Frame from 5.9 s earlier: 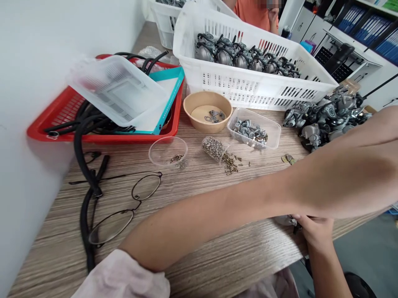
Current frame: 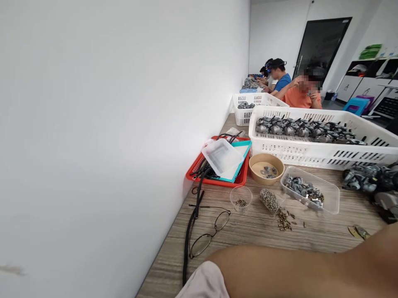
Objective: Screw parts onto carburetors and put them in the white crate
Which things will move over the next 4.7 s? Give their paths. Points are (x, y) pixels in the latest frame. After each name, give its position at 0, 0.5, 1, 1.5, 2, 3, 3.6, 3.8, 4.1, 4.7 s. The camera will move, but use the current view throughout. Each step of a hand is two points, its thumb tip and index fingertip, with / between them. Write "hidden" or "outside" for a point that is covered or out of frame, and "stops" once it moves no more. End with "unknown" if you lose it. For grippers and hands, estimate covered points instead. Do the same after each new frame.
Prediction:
red-handled screwdriver: hidden hidden outside (333, 189) (327, 198) (345, 178) (350, 179) (363, 181) outside (389, 189)
grey metal carburetor: hidden hidden outside (359, 296) (359, 296) (371, 297) outside outside outside (362, 294)

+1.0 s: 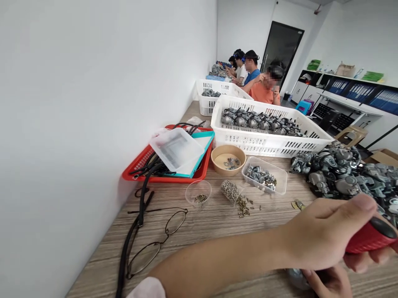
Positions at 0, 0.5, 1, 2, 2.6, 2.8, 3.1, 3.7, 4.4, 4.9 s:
red-handled screwdriver: (368, 237) (281, 176) (277, 184) (286, 166) (289, 167) (298, 168) (343, 178) (317, 173) (342, 203) (340, 209)
grey metal carburetor: (300, 278) (295, 258) (295, 257) (301, 258) (306, 259) (306, 259) (304, 259) (297, 256) (303, 289) (304, 292)
left hand: (397, 193)/(384, 256) (306, 157)/(291, 173) (299, 166)/(288, 182) (316, 137)/(279, 172) (317, 137)/(279, 174) (339, 129)/(292, 178) unknown
right hand: (298, 268)/(303, 261) (300, 261)/(295, 251) (297, 263)/(295, 250) (289, 228)/(288, 217) (297, 227)/(292, 229) (298, 228)/(293, 231) (300, 230)/(291, 235) (294, 259)/(292, 236) outside/(303, 279) outside/(310, 287)

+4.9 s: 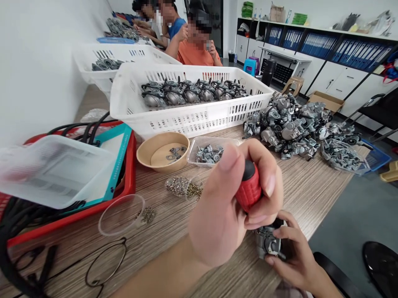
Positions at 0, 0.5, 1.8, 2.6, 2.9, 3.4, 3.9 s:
red-handled screwdriver: (249, 187) (259, 194) (284, 201) (273, 205) (271, 205) stops
grey metal carburetor: (269, 240) (271, 244) (269, 250) (270, 249) stops
right hand: (268, 253)/(271, 236) (277, 264)/(271, 228) (268, 253)/(267, 239) stops

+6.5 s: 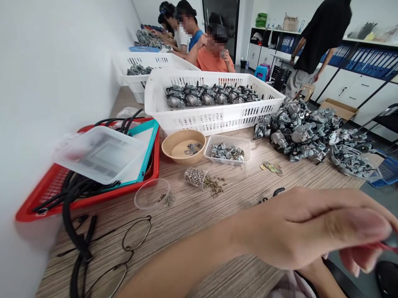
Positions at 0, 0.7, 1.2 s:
red-handled screwdriver: (373, 246) (277, 163) (288, 171)

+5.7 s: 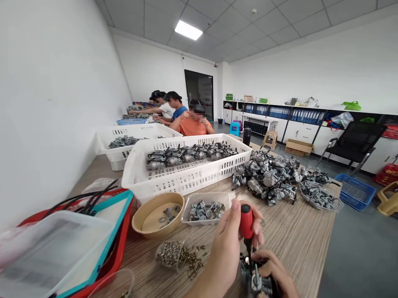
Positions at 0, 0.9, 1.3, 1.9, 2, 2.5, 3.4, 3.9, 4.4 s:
red-handled screwdriver: (247, 227) (245, 231) (245, 222) (247, 226) (247, 231) (253, 223) (232, 219) (229, 222) (229, 214)
left hand: (238, 196)/(257, 218) (247, 202)/(254, 213) (251, 207)/(257, 219) (242, 198)/(260, 218) (246, 202)/(253, 213) (266, 219)/(261, 213) (236, 201)/(239, 213) (268, 290)/(256, 275) (265, 276)/(258, 271)
right hand: (259, 297)/(255, 281) (258, 292)/(257, 282) (258, 293)/(257, 282) (258, 292)/(257, 281) (258, 292)/(257, 282) (258, 292)/(258, 283) (230, 216)/(217, 200) (231, 219)/(218, 204) (230, 218)/(220, 200)

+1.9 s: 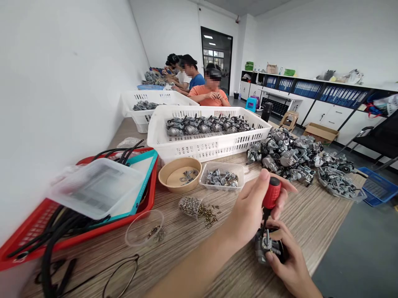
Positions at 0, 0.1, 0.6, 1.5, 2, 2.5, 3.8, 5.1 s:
red-handled screwdriver: (271, 197) (270, 201) (276, 195) (251, 189) (250, 191) (249, 183) (252, 178) (249, 178)
grey metal carburetor: (269, 247) (269, 247) (268, 246) (266, 246) (265, 242) (265, 239) stops
left hand: (271, 169)/(284, 192) (276, 173)/(276, 186) (293, 194)/(286, 188) (259, 172)/(257, 185) (273, 251)/(262, 238) (271, 241)/(264, 236) (268, 238)/(259, 232) (269, 241)/(260, 232)
right hand: (265, 251)/(264, 243) (266, 252)/(264, 244) (265, 251)/(264, 244) (251, 185)/(238, 168) (251, 188)/(240, 171) (249, 187)/(241, 168) (246, 181)/(243, 168) (252, 180)/(234, 161)

